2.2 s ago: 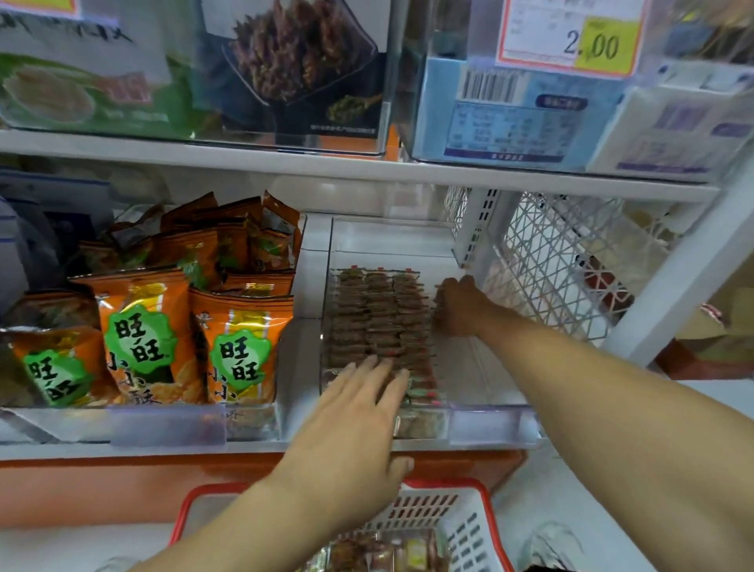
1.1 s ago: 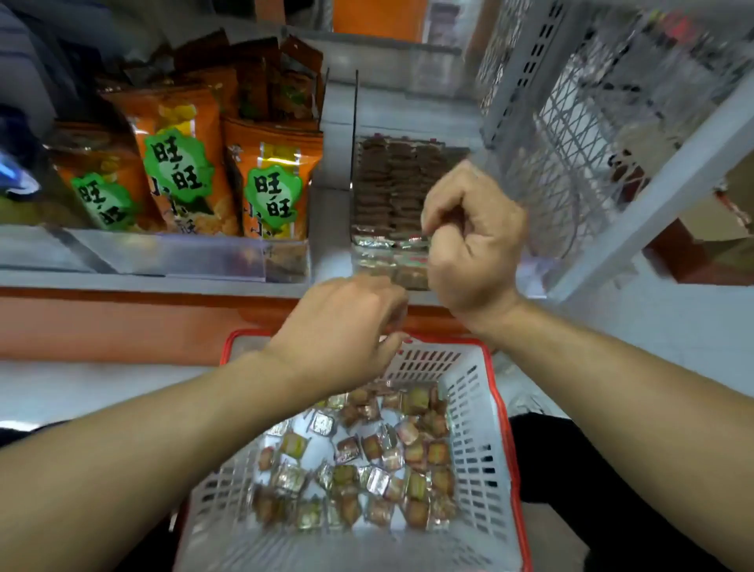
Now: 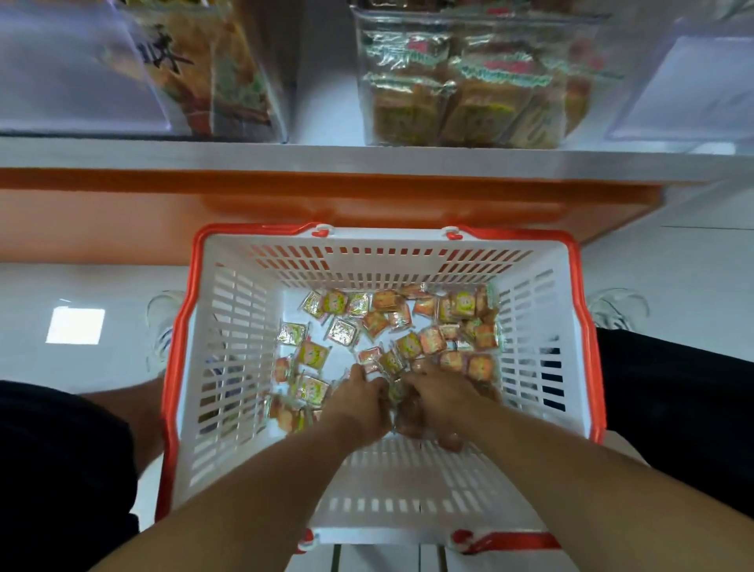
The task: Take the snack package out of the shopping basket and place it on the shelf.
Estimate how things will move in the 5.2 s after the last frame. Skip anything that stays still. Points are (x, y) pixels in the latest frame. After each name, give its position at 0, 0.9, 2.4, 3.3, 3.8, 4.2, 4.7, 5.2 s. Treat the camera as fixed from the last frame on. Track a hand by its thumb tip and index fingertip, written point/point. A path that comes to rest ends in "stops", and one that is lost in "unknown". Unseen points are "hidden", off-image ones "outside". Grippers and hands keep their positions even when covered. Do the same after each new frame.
bunch of small wrapped orange snacks: (406, 407) hidden hidden hidden hidden hidden outside (665, 70)
small wrapped orange snack: hidden (377, 241) outside hidden outside outside outside outside
left hand: (384, 405)/(381, 394) (444, 161)/(499, 212) outside unknown

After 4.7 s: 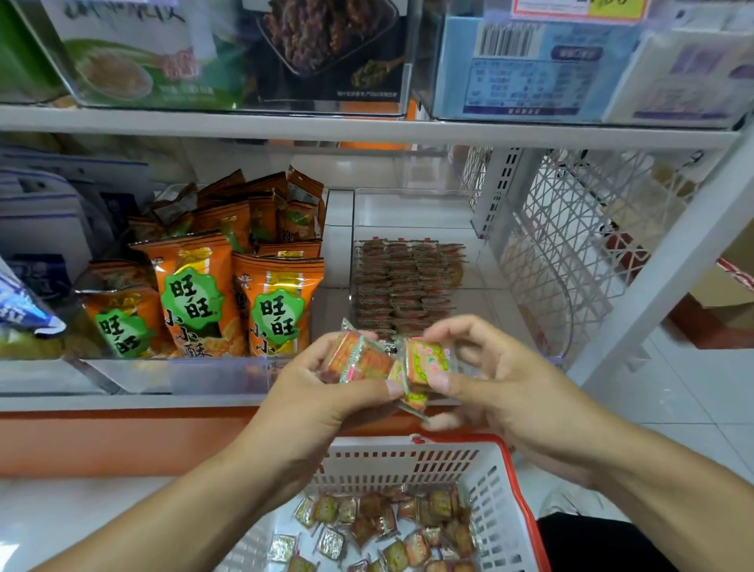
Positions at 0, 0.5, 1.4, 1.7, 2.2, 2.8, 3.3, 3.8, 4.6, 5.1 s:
bunch of small wrapped orange snacks: (426, 363) (437, 403) (427, 417) (440, 435) (474, 373) (441, 384) (420, 392) (422, 363) (417, 355) (452, 279)
small wrapped orange snack: (357, 359) (362, 364) (363, 456) (373, 495) (373, 396) (378, 409) (378, 404) (356, 388) (373, 409) (401, 387)
left hand: (401, 393)/(383, 346) (399, 373)/(401, 361) (394, 375)/(432, 388) (423, 423)/(449, 453) (400, 376)/(378, 369) (396, 378)/(408, 355) (388, 368)/(395, 354) (366, 335)/(383, 311) (378, 339)/(410, 355) (408, 331)/(429, 345)
right hand: (429, 379)/(420, 345) (440, 432)/(397, 372) (457, 472)/(405, 387) (465, 456)/(403, 374) (471, 415)/(453, 355) (446, 415)/(413, 343) (423, 419)/(404, 330) (418, 386)/(386, 345) (420, 388)/(409, 300) (441, 296)/(453, 229)

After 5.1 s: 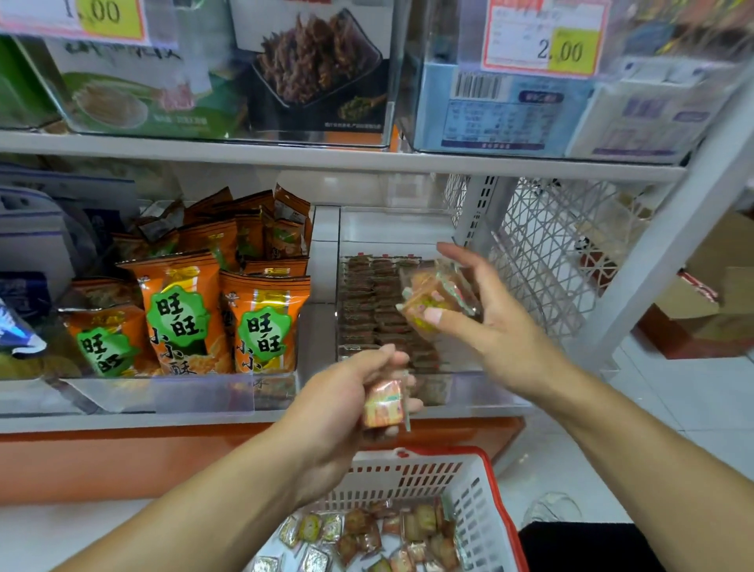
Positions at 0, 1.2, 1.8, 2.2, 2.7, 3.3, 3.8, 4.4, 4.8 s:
small wrapped orange snack: (385, 402) (380, 379) (380, 358) (386, 332) (397, 335) (452, 319) hidden hidden hidden
left hand: (392, 347)/(412, 361) (381, 343)/(391, 341) (362, 349)/(372, 325) (367, 337)/(388, 337) (369, 339)/(381, 328) (423, 428)/(422, 348) (413, 429)/(422, 367) outside outside
right hand: (423, 314)/(434, 251) (448, 305)/(461, 260) (386, 379)/(375, 341) (386, 354)/(401, 333) (392, 362)/(381, 317) (466, 327)/(457, 318) (460, 320)/(465, 288) outside outside

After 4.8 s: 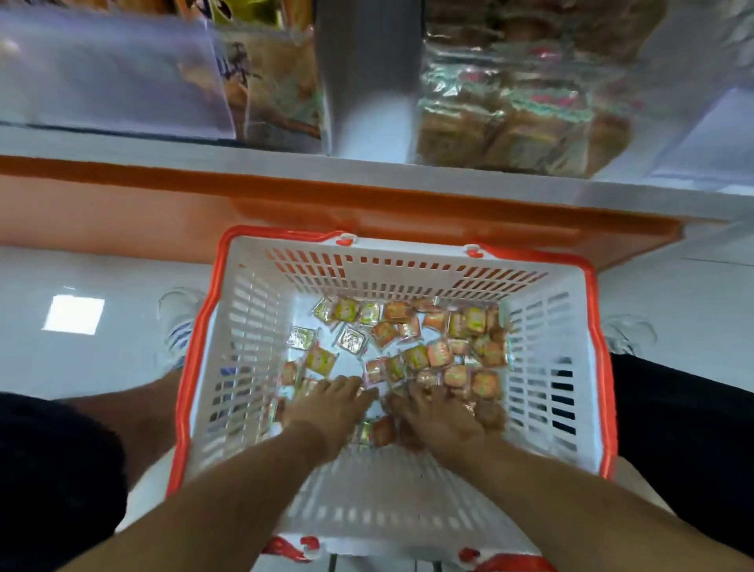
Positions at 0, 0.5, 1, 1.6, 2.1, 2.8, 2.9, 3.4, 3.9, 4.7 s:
bunch of clear-wrapped snack squares: hidden (400, 426) (383, 411) (394, 409) outside outside outside hidden outside (643, 46)
bunch of yellow-labelled snack packets: hidden hidden (362, 432) (367, 403) (474, 187) outside outside outside outside (552, 55)
left hand: (341, 418)/(371, 386) (349, 412)/(354, 392) (356, 427)/(354, 415) (364, 412)/(361, 402) (490, 231)/(534, 225) unknown
right hand: (421, 414)/(390, 388) (402, 440)/(387, 413) (380, 439)/(383, 402) (413, 424)/(404, 412) (701, 136)/outside unknown

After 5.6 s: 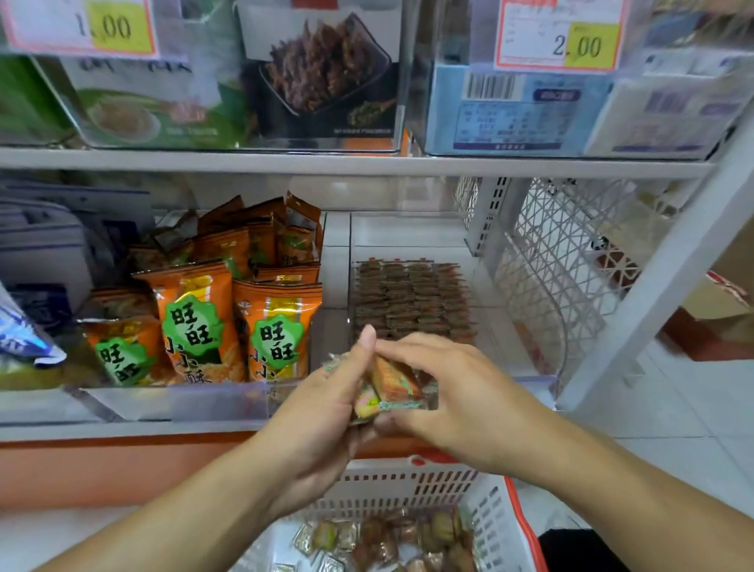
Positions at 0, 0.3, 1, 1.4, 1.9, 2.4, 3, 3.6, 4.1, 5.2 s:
bunch of yellow-labelled snack packets: (383, 387) (393, 371) (392, 365) (391, 395) (411, 441) (482, 350) (472, 352) hidden hidden hidden
left hand: (377, 331)/(413, 360) (361, 324)/(406, 368) (380, 372)/(394, 358) (389, 370)/(403, 355) (428, 355)/(438, 358) (435, 451)/(435, 368) (426, 458)/(430, 376) (372, 561)/(380, 519) outside outside
right hand: (377, 417)/(360, 338) (410, 369)/(409, 357) (426, 379)/(420, 347) (403, 408)/(391, 362) (405, 448)/(395, 395) (479, 356)/(480, 331) (480, 363)/(474, 307) (406, 411)/(388, 407) outside/(411, 557) outside

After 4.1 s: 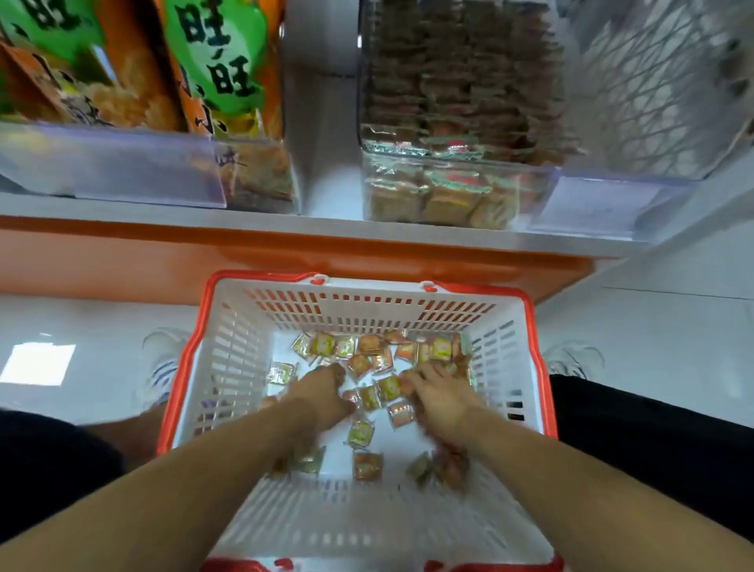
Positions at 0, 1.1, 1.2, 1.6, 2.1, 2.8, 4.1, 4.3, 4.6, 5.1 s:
small stack of wrapped snacks: hidden (379, 394) (381, 387) (460, 233) (577, 13) outside (491, 93) (503, 134) (646, 79) (568, 164)
handful of wrapped yellow snacks: hidden (341, 387) (344, 378) (377, 282) (452, 178) (407, 125) (377, 131) (376, 146) (420, 161) (407, 172)
left hand: (355, 407)/(343, 381) (350, 391)/(347, 386) (348, 384)/(349, 382) (412, 269)/(440, 270) (569, 104)/(580, 72) (529, 90)/(514, 29) (506, 190)/(479, 55) (490, 206)/(455, 65) (493, 198)/(458, 55) (471, 202)/(443, 103)
right hand: (430, 410)/(405, 370) (379, 415)/(370, 407) (393, 405)/(383, 397) (425, 253)/(396, 217) (498, 58)/outside outside/(507, 31) (492, 126)/(458, 61) (498, 174)/(476, 142) (655, 113)/(636, 73) (582, 171)/(563, 155)

